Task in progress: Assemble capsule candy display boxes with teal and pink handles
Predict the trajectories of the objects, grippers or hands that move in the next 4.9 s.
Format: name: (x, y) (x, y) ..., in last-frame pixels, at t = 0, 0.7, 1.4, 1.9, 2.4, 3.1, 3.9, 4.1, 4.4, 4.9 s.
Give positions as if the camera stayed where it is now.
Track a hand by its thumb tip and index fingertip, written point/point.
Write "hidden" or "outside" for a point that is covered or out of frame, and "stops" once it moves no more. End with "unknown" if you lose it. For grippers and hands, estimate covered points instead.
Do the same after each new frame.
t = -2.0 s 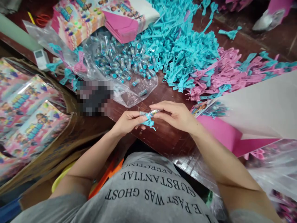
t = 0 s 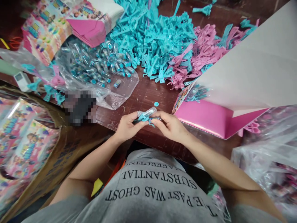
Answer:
teal plastic handle: (144, 119) (177, 122) (190, 102) (192, 101) hidden hidden hidden hidden hidden hidden
clear candy capsule with teal cap: (150, 112) (189, 119) (198, 99) hidden hidden hidden hidden hidden hidden hidden
clear candy capsule with teal cap: (155, 118) (191, 126) (203, 103) hidden hidden hidden hidden hidden hidden hidden
teal plastic handle: hidden hidden hidden hidden (129, 100) (124, 114) (116, 111) (118, 109) (120, 112) (137, 113)
clear candy capsule with teal cap: hidden hidden hidden hidden hidden (128, 110) (119, 105) (118, 101) (120, 104) (140, 105)
clear candy capsule with teal cap: hidden hidden hidden hidden hidden hidden hidden (126, 71) (134, 102) (147, 114)
left hand: (149, 120)/(147, 118) (181, 125)/(178, 119) (181, 120)/(179, 102) (172, 70)/(168, 59) (133, 109)/(131, 101) (125, 114)/(127, 116) (116, 112)/(116, 116) (119, 110)/(119, 112) (125, 114)/(123, 115) (142, 117)/(140, 117)
right hand: (152, 119)/(151, 118) (191, 128)/(189, 120) (195, 105)/(194, 101) (193, 103)/(196, 101) (155, 97)/(153, 88) (129, 112)/(123, 110) (118, 92)/(125, 96) (124, 74)/(125, 70) (131, 99)/(129, 95) (150, 117)/(145, 110)

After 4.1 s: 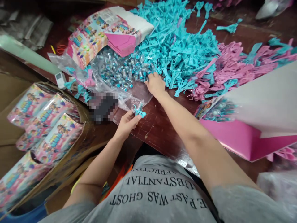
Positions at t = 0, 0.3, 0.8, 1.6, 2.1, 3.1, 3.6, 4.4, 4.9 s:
teal plastic handle: (140, 113) (141, 116) (158, 120) (203, 150) (212, 129) hidden hidden hidden hidden
clear candy capsule with teal cap: (141, 106) (143, 108) (163, 112) (203, 141) (221, 130) hidden hidden hidden hidden
clear candy capsule with teal cap: (148, 79) (154, 108) (169, 122) (214, 159) (229, 133) hidden hidden hidden hidden
clear candy capsule with teal cap: hidden hidden hidden hidden hidden hidden hidden (165, 102) (173, 116)
clear candy capsule with teal cap: hidden hidden hidden hidden hidden hidden hidden (171, 107) (186, 123)
left hand: (142, 114)/(139, 116) (147, 118)/(142, 119) (164, 124)/(160, 124) (205, 150)/(200, 144) (198, 132)/(198, 118) (181, 85)/(182, 78) (161, 114)/(160, 110) unknown
right hand: (147, 81)/(148, 77) (153, 105)/(150, 101) (173, 126)/(167, 117) (212, 159)/(206, 151) (220, 133)/(216, 124) (221, 127)/(221, 119) (144, 93)/(141, 95) (159, 100)/(156, 94) (174, 120)/(172, 114)

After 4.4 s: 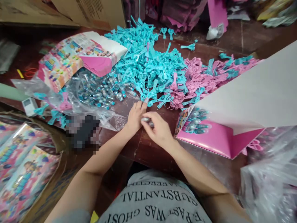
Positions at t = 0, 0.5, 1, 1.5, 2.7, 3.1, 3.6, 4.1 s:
teal plastic handle: hidden (147, 135) (159, 149) (166, 152) (172, 154) (172, 157) (177, 158) (196, 141)
clear candy capsule with teal cap: (146, 120) (155, 132) (165, 150) (173, 153) (174, 145) (175, 148) (186, 155) (210, 143)
clear candy capsule with teal cap: (151, 124) (168, 137) (179, 154) (186, 159) (193, 161) (186, 162) (189, 162) (215, 149)
right hand: (139, 119)/(136, 113) (156, 136)/(154, 130) (167, 152)/(162, 148) (174, 155)/(170, 153) (191, 164)/(183, 154) (186, 165)/(179, 158) (190, 168)/(188, 160) (204, 149)/(201, 140)

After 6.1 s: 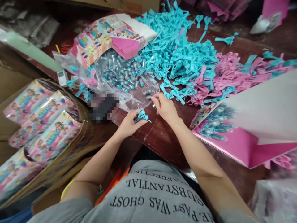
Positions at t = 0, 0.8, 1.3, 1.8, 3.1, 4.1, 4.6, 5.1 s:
teal plastic handle: hidden (149, 122) (141, 115) (152, 122) (273, 124) (239, 119) hidden hidden
clear candy capsule with teal cap: (154, 105) (153, 119) (145, 112) (154, 114) (294, 126) (244, 115) hidden hidden
clear candy capsule with teal cap: (147, 93) (147, 93) (147, 93) (170, 121) outside (272, 125) hidden hidden
right hand: (151, 98)/(151, 97) (153, 123)/(149, 119) (150, 103)/(149, 101) (164, 124)/(163, 114) (287, 131)/(277, 126) (247, 121)/(240, 117) (241, 118)/(233, 117) (181, 100)/(175, 88)

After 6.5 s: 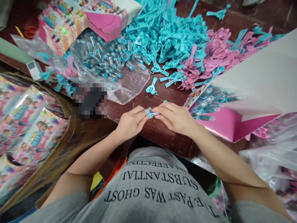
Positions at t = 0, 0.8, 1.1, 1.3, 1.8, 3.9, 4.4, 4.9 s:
teal plastic handle: (150, 115) (176, 132) (188, 138) (194, 137) (199, 143) hidden hidden hidden
clear candy capsule with teal cap: (156, 114) (182, 124) (200, 137) (204, 135) (210, 144) hidden hidden hidden
clear candy capsule with teal cap: hidden (192, 137) (200, 143) (205, 143) (209, 150) hidden hidden hidden
teal plastic handle: (152, 87) (152, 87) (152, 87) (152, 87) (152, 87) (152, 87) (154, 84) (142, 112)
left hand: (149, 116)/(149, 118) (180, 136)/(176, 131) (191, 141)/(186, 138) (195, 142)/(190, 138) (202, 146)/(197, 143) (212, 93)/(223, 76) (159, 95)/(161, 86) (143, 121)/(147, 114)
right hand: (156, 116)/(152, 112) (190, 140)/(188, 135) (201, 144)/(195, 141) (208, 148)/(201, 140) (211, 153)/(204, 148) (237, 104)/(252, 84) (182, 95)/(188, 72) (119, 72)/(112, 71)

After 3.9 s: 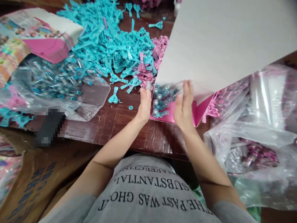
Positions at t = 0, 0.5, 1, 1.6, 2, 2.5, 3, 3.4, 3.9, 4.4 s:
teal plastic handle: (114, 97) (116, 95) (112, 124) (103, 122) (112, 121) (116, 127) (143, 138) (150, 138) (157, 137) (171, 143)
clear candy capsule with teal cap: hidden hidden hidden (102, 113) (112, 117) (123, 129) (149, 139) (157, 132) (165, 133) (181, 137)
clear candy capsule with teal cap: hidden hidden hidden (109, 108) (122, 118) (142, 130) (161, 141) (173, 137) (169, 143) (184, 149)
left hand: (159, 94)/(162, 78) (122, 104)/(122, 96) (113, 133)/(117, 125) (99, 124)/(103, 123) (110, 123)/(115, 122) (118, 132)/(122, 130) (141, 140)/(145, 135) (153, 142)/(153, 141) (163, 144)/(160, 141) (177, 151)/(171, 148)
right hand: (176, 99)/(181, 81) (124, 103)/(121, 83) (77, 92)/(71, 92) (100, 112)/(101, 104) (111, 120)/(111, 113) (125, 131)/(123, 125) (149, 141)/(149, 138) (168, 138)/(167, 134) (168, 145)/(165, 142) (182, 151)/(175, 139)

